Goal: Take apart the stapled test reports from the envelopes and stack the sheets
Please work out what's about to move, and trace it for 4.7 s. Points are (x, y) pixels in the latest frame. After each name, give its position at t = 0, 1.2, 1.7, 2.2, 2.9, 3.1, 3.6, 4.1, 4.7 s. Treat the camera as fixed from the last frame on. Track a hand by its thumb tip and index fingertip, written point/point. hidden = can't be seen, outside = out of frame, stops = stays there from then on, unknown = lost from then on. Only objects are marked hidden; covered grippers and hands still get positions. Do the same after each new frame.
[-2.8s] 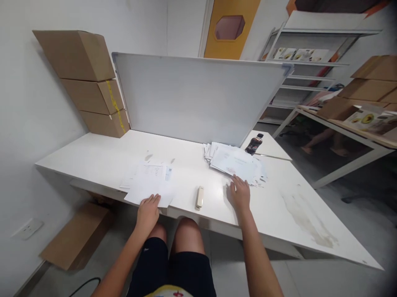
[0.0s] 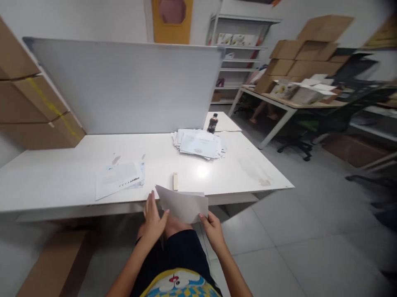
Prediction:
white sheets with blank back: (183, 205) (180, 184) (177, 186) (180, 185) (181, 183) (180, 182) (178, 200) (181, 213) (195, 207)
left hand: (165, 208)/(157, 192) (157, 187)/(155, 183) (160, 186)/(156, 181) (160, 186)/(158, 183) (161, 187)/(157, 184) (162, 188)/(158, 185) (159, 207)/(158, 203) (163, 216)/(164, 218) (181, 208)/(179, 214)
right hand: (199, 212)/(197, 210) (202, 187)/(200, 187) (200, 189)/(198, 189) (202, 186)/(202, 184) (201, 186)/(201, 183) (199, 187)/(198, 186) (202, 205)/(200, 209) (204, 217)/(202, 212) (211, 201)/(212, 192)

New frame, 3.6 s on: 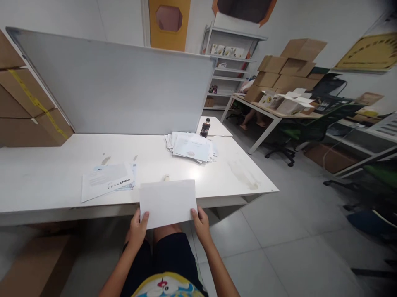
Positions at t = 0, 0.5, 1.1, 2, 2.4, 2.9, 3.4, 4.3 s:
white sheets with blank back: (168, 203) (171, 217) (186, 211) (176, 220) (176, 176) (190, 149) stops
PONY report sheets with text page: (107, 181) (107, 181) (107, 181) (107, 181) (107, 181) (107, 183) (148, 202) (165, 196)
left hand: (149, 210)/(148, 207) (152, 220)/(154, 223) (172, 212)/(170, 218) (160, 219)/(163, 220) (144, 194)/(140, 185) (132, 182)/(134, 181) (150, 228)/(157, 222) (135, 194)/(137, 191)
right hand: (192, 208)/(191, 213) (194, 220)/(193, 216) (202, 205)/(203, 195) (166, 218)/(162, 199) (199, 191)/(188, 178) (184, 162)/(191, 155) (161, 221)/(156, 214) (182, 202)/(179, 200)

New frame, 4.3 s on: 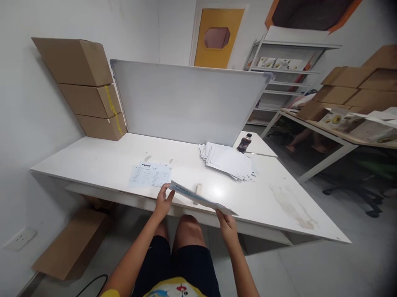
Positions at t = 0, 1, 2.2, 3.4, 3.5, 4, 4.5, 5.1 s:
PONY report sheets with text page: (200, 199) (196, 193) (197, 194) (208, 226) (209, 225) (216, 220) (219, 219) (218, 217)
left hand: (173, 190)/(174, 187) (174, 193)/(171, 186) (173, 198)/(177, 190) (185, 220)/(184, 226) (189, 218)/(185, 225) (193, 212)/(191, 219) (196, 214)/(190, 220) (196, 217)/(192, 224)
right hand: (217, 210)/(212, 207) (212, 206)/(209, 201) (213, 204)/(212, 195) (230, 241)/(227, 230) (233, 241)/(229, 230) (238, 239)/(239, 229) (195, 203)/(194, 190) (197, 204)/(190, 196)

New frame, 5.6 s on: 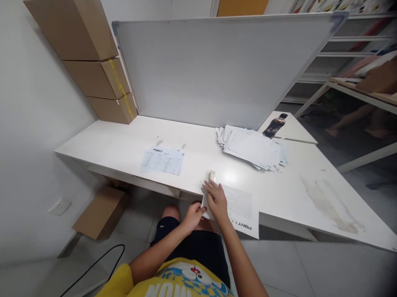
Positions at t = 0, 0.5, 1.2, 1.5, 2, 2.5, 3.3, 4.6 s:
PONY report sheets with text page: (234, 210) (204, 211) (201, 206) (205, 207) (256, 150) (256, 146) stops
PONY report sheets with blue table page: (163, 161) (163, 161) (163, 161) (163, 161) (163, 161) (163, 164) (167, 179) (170, 162)
left hand: (208, 206)/(204, 212) (190, 221)/(185, 231) (179, 200)/(184, 202) (177, 202)/(178, 208) (155, 197)/(159, 197) (177, 178)/(172, 168) (162, 189)/(166, 189) (161, 172)/(160, 172)
right hand: (209, 193)/(202, 188) (222, 214)/(215, 204) (222, 217)/(214, 209) (225, 216)/(225, 206) (274, 153)/(280, 150) (265, 187)/(268, 182) (251, 236)/(245, 229) (227, 227)/(219, 222)

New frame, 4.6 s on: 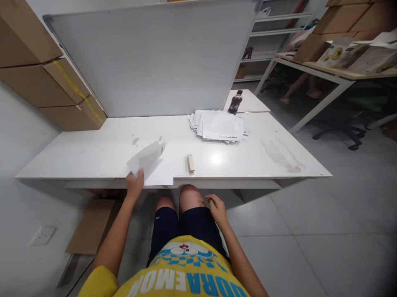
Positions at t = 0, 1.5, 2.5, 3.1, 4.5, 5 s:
PONY report sheets with blue table page: (147, 158) (190, 189) (203, 189) (217, 183) (207, 190) (210, 177)
blank white sheet: (159, 173) (159, 173) (159, 173) (159, 173) (159, 173) (149, 172)
left hand: (140, 169)/(139, 170) (184, 202)/(180, 190) (184, 200)/(184, 205) (200, 193)/(199, 196) (189, 198)/(191, 198) (148, 182)/(149, 171)
right hand: (210, 200)/(203, 199) (218, 189)/(213, 182) (224, 189)/(222, 179) (207, 180)/(201, 167) (210, 207)/(202, 194) (225, 184)/(222, 178)

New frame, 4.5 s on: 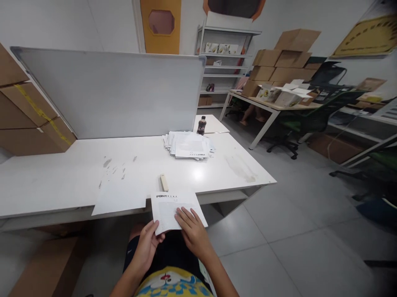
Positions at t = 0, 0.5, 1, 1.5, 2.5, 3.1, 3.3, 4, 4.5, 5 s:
PONY report sheets with blue table page: (177, 210) (180, 196) (187, 180) (126, 169) hidden hidden hidden (113, 187) stops
blank white sheet: (120, 198) (120, 198) (166, 193) (116, 169) hidden hidden hidden hidden hidden hidden
blue Testing Report cover set: hidden hidden hidden hidden (114, 190) (111, 195) (110, 191) (168, 224) (184, 212) (184, 203)
left hand: (160, 222)/(163, 221) (119, 209)/(122, 196) (170, 215)/(166, 193) (125, 177)/(125, 176) (103, 204)/(113, 195) (72, 207)/(73, 206) (77, 204)/(64, 214) (144, 223)/(145, 216) (165, 218)/(165, 212) (165, 208)/(165, 202)
right hand: (183, 229)/(173, 215) (194, 202)/(193, 196) (179, 206)/(169, 196) (186, 159)/(187, 152) (108, 206)/(105, 199) (122, 210)/(123, 196) (127, 198)/(123, 198) (181, 199)/(179, 197) (195, 189)/(193, 183) (172, 199)/(163, 191)

